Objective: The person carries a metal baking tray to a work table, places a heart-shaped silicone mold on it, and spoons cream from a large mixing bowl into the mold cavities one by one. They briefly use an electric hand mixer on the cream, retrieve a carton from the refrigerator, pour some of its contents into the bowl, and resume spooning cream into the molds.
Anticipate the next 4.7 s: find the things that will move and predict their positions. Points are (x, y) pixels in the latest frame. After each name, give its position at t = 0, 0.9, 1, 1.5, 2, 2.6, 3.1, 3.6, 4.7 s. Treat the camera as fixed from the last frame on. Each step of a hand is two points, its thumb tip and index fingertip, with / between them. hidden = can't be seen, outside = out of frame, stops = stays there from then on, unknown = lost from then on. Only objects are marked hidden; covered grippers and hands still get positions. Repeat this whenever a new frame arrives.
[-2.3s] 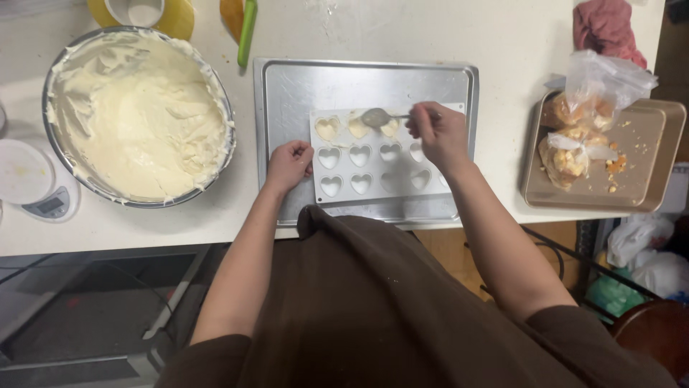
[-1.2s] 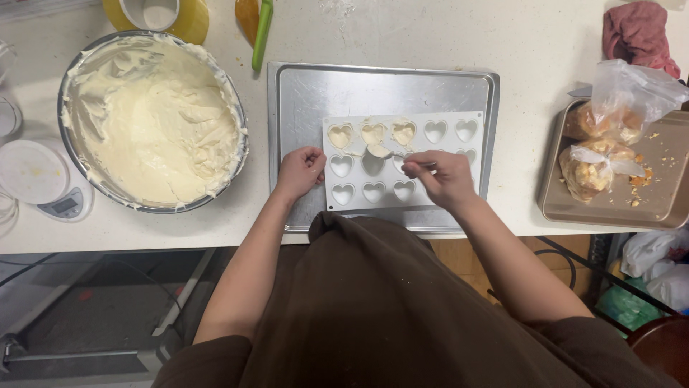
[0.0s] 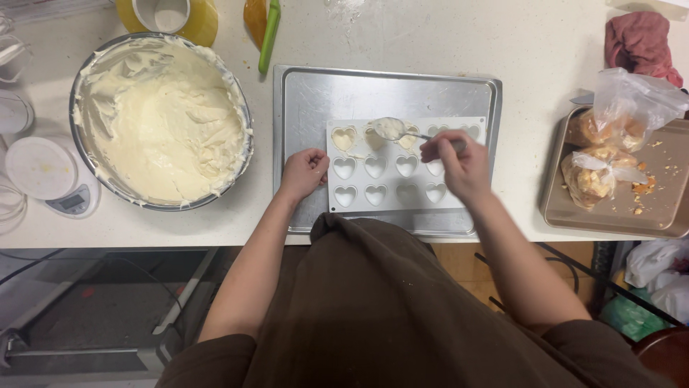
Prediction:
metal spoon: (415, 135) (409, 149) (399, 146) (372, 159) (357, 175) (445, 155) (425, 142) (419, 156) (434, 132)
left hand: (328, 159)/(329, 162) (324, 151)/(325, 154) (326, 150)/(327, 154) (334, 155)/(339, 152) (323, 173)/(325, 152) (326, 153)/(324, 137) (327, 145)/(323, 147) (323, 154)/(318, 152) (323, 166)/(319, 166)
right hand: (439, 140)/(432, 140) (417, 176)/(411, 168) (407, 173)/(402, 165) (391, 183)/(382, 175) (366, 204)/(362, 195) (465, 173)/(458, 158) (445, 170)/(440, 156) (447, 183)/(434, 171) (444, 128)/(443, 131)

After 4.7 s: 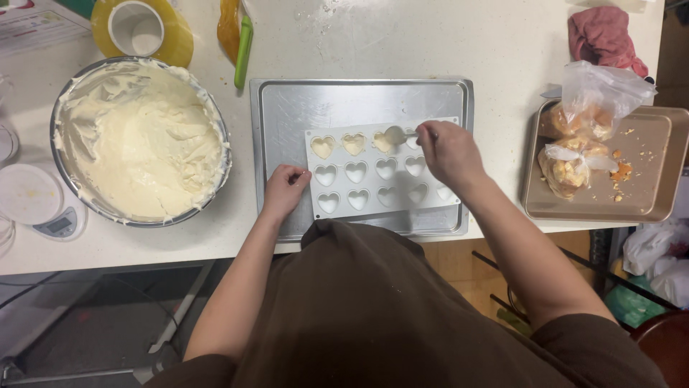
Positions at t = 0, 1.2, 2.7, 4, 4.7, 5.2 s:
metal spoon: (411, 135) (255, 147) (289, 131) (413, 149) (406, 155) (407, 159)
left hand: (309, 174)/(306, 175) (299, 182)/(301, 179) (273, 211)/(279, 204) (301, 169)/(298, 163) (296, 176)/(294, 171) (300, 180)/(300, 174)
right hand: (420, 130)/(420, 133) (279, 140)/(277, 138) (304, 109)/(309, 123) (430, 161)/(428, 163) (420, 164)/(416, 170) (417, 166)/(413, 171)

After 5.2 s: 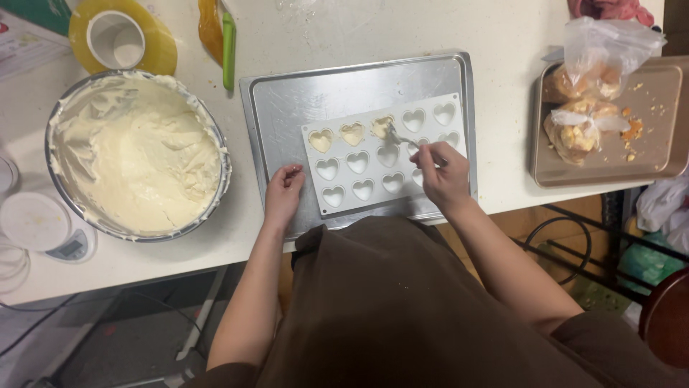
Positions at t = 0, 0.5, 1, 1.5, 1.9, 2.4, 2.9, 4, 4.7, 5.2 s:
metal spoon: (408, 141) (415, 157) (431, 133) (445, 131) (443, 136) (454, 144) (438, 136) (444, 146) (439, 145) (453, 139)
right hand: (419, 147)/(415, 153) (438, 161)/(433, 164) (433, 146)/(437, 142) (471, 132)/(469, 134) (474, 126)/(464, 132) (489, 142)/(477, 145) (470, 131)/(458, 135) (475, 144)/(463, 147) (447, 159)/(443, 150) (481, 139)/(469, 141)

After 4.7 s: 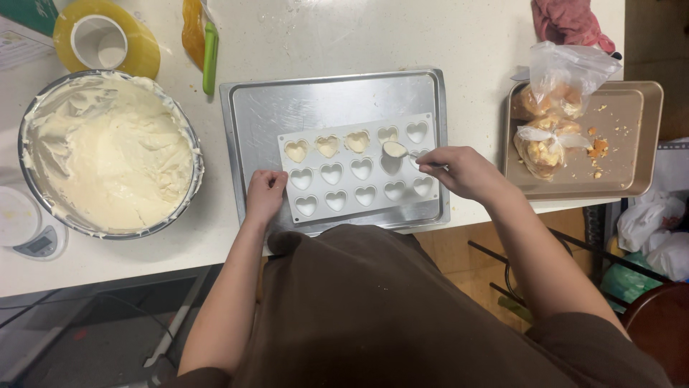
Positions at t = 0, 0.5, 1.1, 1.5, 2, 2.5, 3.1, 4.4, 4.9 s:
metal spoon: (415, 157) (428, 152) (372, 170) (398, 139) (393, 151) (384, 163) (393, 148) (397, 128) (363, 130)
right hand: (422, 170)/(419, 162) (454, 152)/(443, 154) (378, 184)/(376, 180) (425, 144)/(414, 143) (422, 146)/(409, 148) (415, 152)/(405, 157) (411, 144)/(405, 155) (406, 126)/(407, 129) (372, 135)/(370, 131)

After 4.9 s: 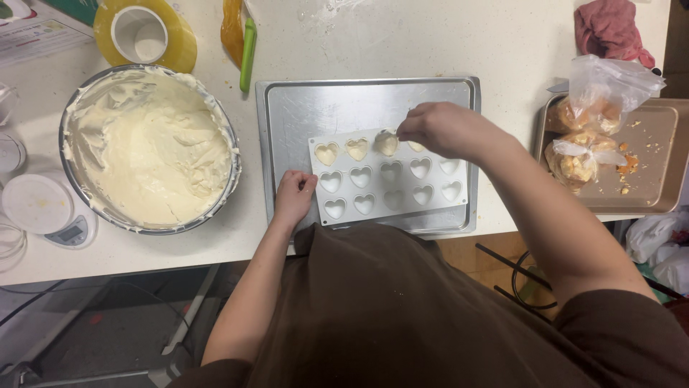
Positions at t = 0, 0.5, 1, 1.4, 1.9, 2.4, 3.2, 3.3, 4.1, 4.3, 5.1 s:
metal spoon: (395, 134) (415, 135) (436, 126) (413, 145) (422, 141) (426, 155) (418, 159) (415, 152) (472, 153) (464, 147) (455, 173)
left hand: (315, 177)/(312, 182) (314, 177)/(311, 182) (314, 176)/(310, 181) (313, 176)/(309, 181) (314, 177)/(311, 181) (313, 178)/(311, 182) (313, 178)/(310, 182) (314, 178)/(310, 182) (306, 172)/(304, 170) (306, 174)/(303, 170) (282, 222)/(279, 217)
right hand: (404, 139)/(401, 134) (425, 130)/(424, 130) (450, 121)/(446, 126) (425, 152)/(424, 150) (440, 142)/(436, 141) (451, 147)/(446, 154) (429, 153)/(424, 157) (422, 153)/(419, 155) (500, 160)/(482, 163) (494, 157)/(478, 156) (486, 179)/(474, 179)

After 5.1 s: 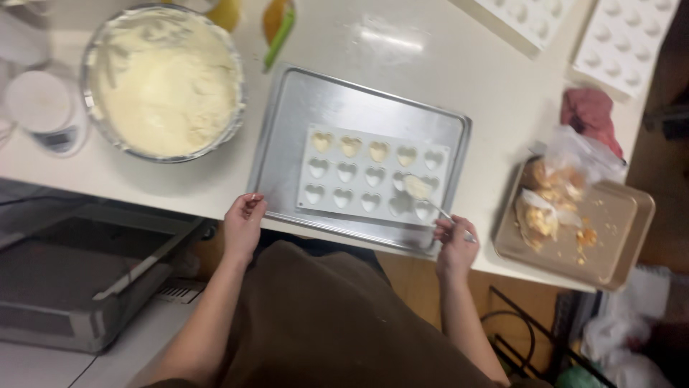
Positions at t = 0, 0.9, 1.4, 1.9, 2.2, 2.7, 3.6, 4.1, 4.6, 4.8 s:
metal spoon: (437, 208) (409, 207) stops
left hand: (264, 203)/(263, 198) (302, 213)/(306, 208) (383, 280)/(394, 279) outside outside outside outside outside outside outside
right hand: (463, 218)/(453, 216) (403, 290)/(411, 290) outside outside outside outside outside outside outside outside

